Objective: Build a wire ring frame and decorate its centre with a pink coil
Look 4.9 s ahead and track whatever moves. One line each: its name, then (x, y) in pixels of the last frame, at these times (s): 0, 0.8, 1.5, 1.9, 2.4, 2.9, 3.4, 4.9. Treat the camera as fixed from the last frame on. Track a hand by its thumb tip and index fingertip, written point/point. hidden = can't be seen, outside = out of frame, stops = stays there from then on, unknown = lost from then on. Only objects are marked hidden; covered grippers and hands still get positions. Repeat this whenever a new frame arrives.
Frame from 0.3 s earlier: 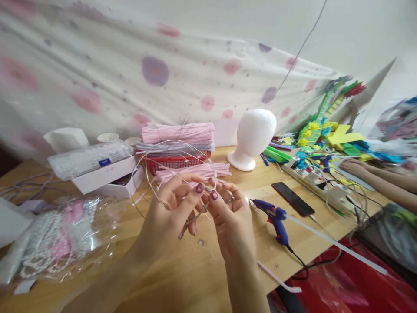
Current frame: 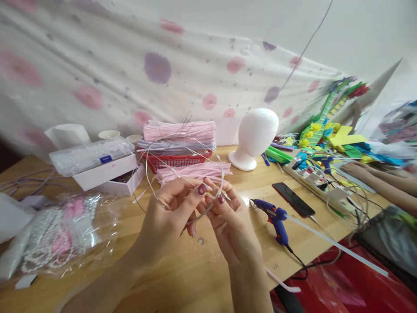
silver wire ring frame: (182, 178) (178, 180) (177, 181) (175, 180) (180, 179) (182, 180) (182, 180) (182, 187)
left hand: (209, 184)/(207, 193) (208, 183)/(201, 199) (207, 192)/(205, 199) (209, 197)/(209, 203) (212, 199)/(211, 206) (208, 189)/(206, 198) (207, 187)/(203, 195) (201, 186)/(195, 199)
right hand: (216, 195)/(223, 187) (234, 188)/(230, 189) (206, 209)/(234, 185) (213, 208)/(242, 182) (214, 208)/(248, 174) (221, 194)/(237, 173) (232, 188)/(226, 178) (213, 197)/(221, 188)

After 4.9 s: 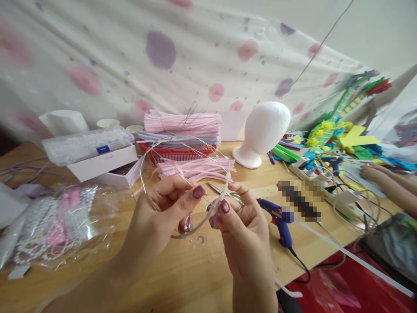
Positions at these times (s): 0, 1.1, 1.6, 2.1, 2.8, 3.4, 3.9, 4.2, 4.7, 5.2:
silver wire ring frame: (184, 185) (182, 246) (182, 222) (183, 196) (181, 189) (181, 196) (158, 183) (154, 181) (145, 191) (139, 188)
left hand: (207, 186)/(198, 200) (203, 193)/(199, 212) (206, 189)/(203, 201) (215, 189)/(206, 200) (216, 193)/(212, 201) (209, 186)/(199, 190) (206, 195)/(205, 200) (204, 209)/(216, 208) (207, 216)/(225, 217) (201, 213)/(205, 212)
right hand: (219, 199)/(227, 188) (225, 203)/(216, 228) (224, 199)/(214, 233) (224, 194)/(214, 227) (225, 204)/(219, 222) (226, 193)/(216, 218) (211, 200)/(205, 222) (205, 204)/(204, 225) (212, 209)/(209, 230) (205, 207)/(206, 224)

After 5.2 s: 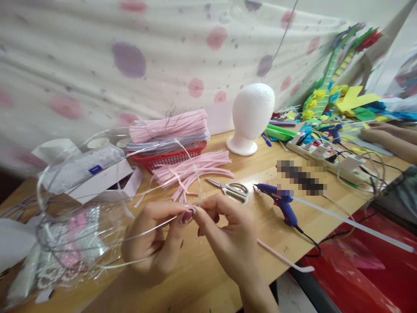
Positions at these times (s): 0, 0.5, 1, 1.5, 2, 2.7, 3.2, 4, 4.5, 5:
silver wire ring frame: (119, 202) (160, 195) (160, 196) (99, 186) (15, 215) (44, 230) (68, 217) (100, 200) (99, 192) (126, 203)
cream-handled scissors: (227, 188) (227, 188) (227, 188) (225, 188) (189, 222) (176, 228) (177, 225) (212, 210) (206, 227) (233, 210)
left hand: (188, 212)/(189, 210) (177, 185)/(175, 194) (178, 184)/(173, 189) (142, 182)/(145, 189) (111, 198)/(112, 202) (162, 218)/(150, 211) unknown
right hand: (191, 205)/(195, 221) (209, 209)/(208, 226) (250, 212)/(254, 220) (233, 191)/(236, 192) (184, 256)/(190, 227) (157, 252)/(170, 217) (159, 246)/(173, 219) (202, 214)/(198, 217) (183, 231)/(205, 228) (230, 214)/(239, 214)

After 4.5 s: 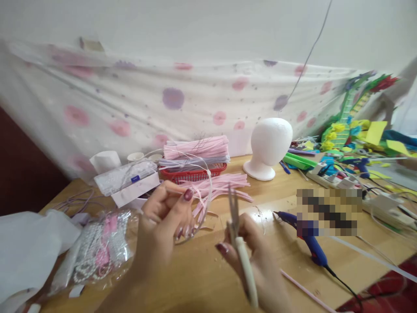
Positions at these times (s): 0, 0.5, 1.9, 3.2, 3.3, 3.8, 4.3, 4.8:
silver wire ring frame: (169, 196) (185, 207) (210, 222) (196, 212) (193, 212) (192, 211) (192, 211) (195, 215)
cream-handled scissors: (238, 242) (253, 235) (242, 227) stops
left hand: (190, 193)/(187, 203) (197, 197)/(190, 207) (223, 204)/(218, 219) (232, 216)/(225, 227) (233, 218)/(226, 228) (232, 227)/(231, 233) (234, 226)/(230, 227) (235, 222)/(227, 225)
right hand: (217, 242)/(233, 245) (251, 239)/(260, 241) (236, 230)/(231, 231) (243, 227)/(229, 235) (240, 230)/(231, 238) (246, 232)/(231, 239) (242, 230)/(239, 242) (242, 231)/(231, 244)

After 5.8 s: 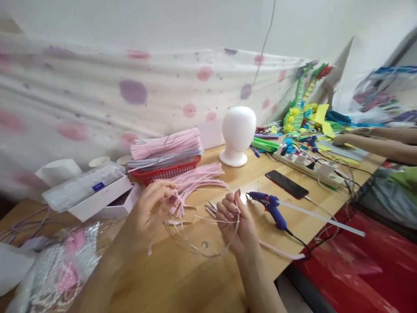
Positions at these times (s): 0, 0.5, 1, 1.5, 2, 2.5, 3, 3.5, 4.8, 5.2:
silver wire ring frame: (202, 222) (191, 216) (189, 214) (177, 209) (181, 206) (187, 211) (189, 210) (190, 211) (187, 218) (190, 217)
left hand: (175, 195)/(176, 208) (163, 191)/(160, 209) (157, 189)/(156, 206) (160, 185)/(164, 191) (165, 193)/(171, 187) (169, 197)/(177, 191) (166, 194)/(169, 184) (166, 191)/(164, 180) (169, 191)/(168, 183) (169, 194)/(172, 183)
right hand: (233, 191)/(232, 203) (223, 199)/(221, 200) (193, 238)/(191, 242) (207, 220)/(211, 227) (211, 209)/(216, 201) (205, 214)/(208, 219) (201, 225)/(201, 224) (206, 224)/(207, 223) (200, 227)/(201, 240) (206, 222)/(204, 231)

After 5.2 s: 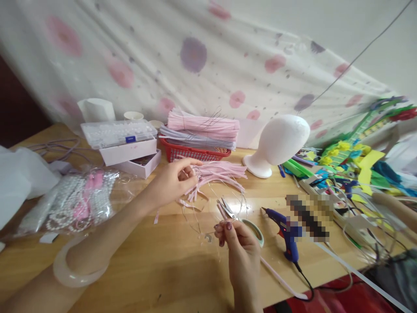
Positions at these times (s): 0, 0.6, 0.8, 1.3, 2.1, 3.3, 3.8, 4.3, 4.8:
silver wire ring frame: (212, 209) (217, 216) (217, 216) (215, 217) (218, 216) (213, 214) (212, 215) (212, 226) (206, 252)
left hand: (199, 177)/(202, 166) (205, 192)/(211, 199) (203, 196)/(207, 204) (198, 191)/(197, 203) (199, 193)/(208, 203) (197, 189)/(206, 198) (202, 184)/(209, 192) (214, 199)/(221, 206) (229, 218)/(231, 224)
right hand: (226, 221)/(219, 228) (224, 228)/(220, 236) (224, 228)/(221, 237) (226, 228)/(223, 236) (235, 222)/(248, 213) (231, 216)/(226, 218) (236, 217)/(231, 219) (244, 232)/(242, 225) (234, 235)/(229, 236)

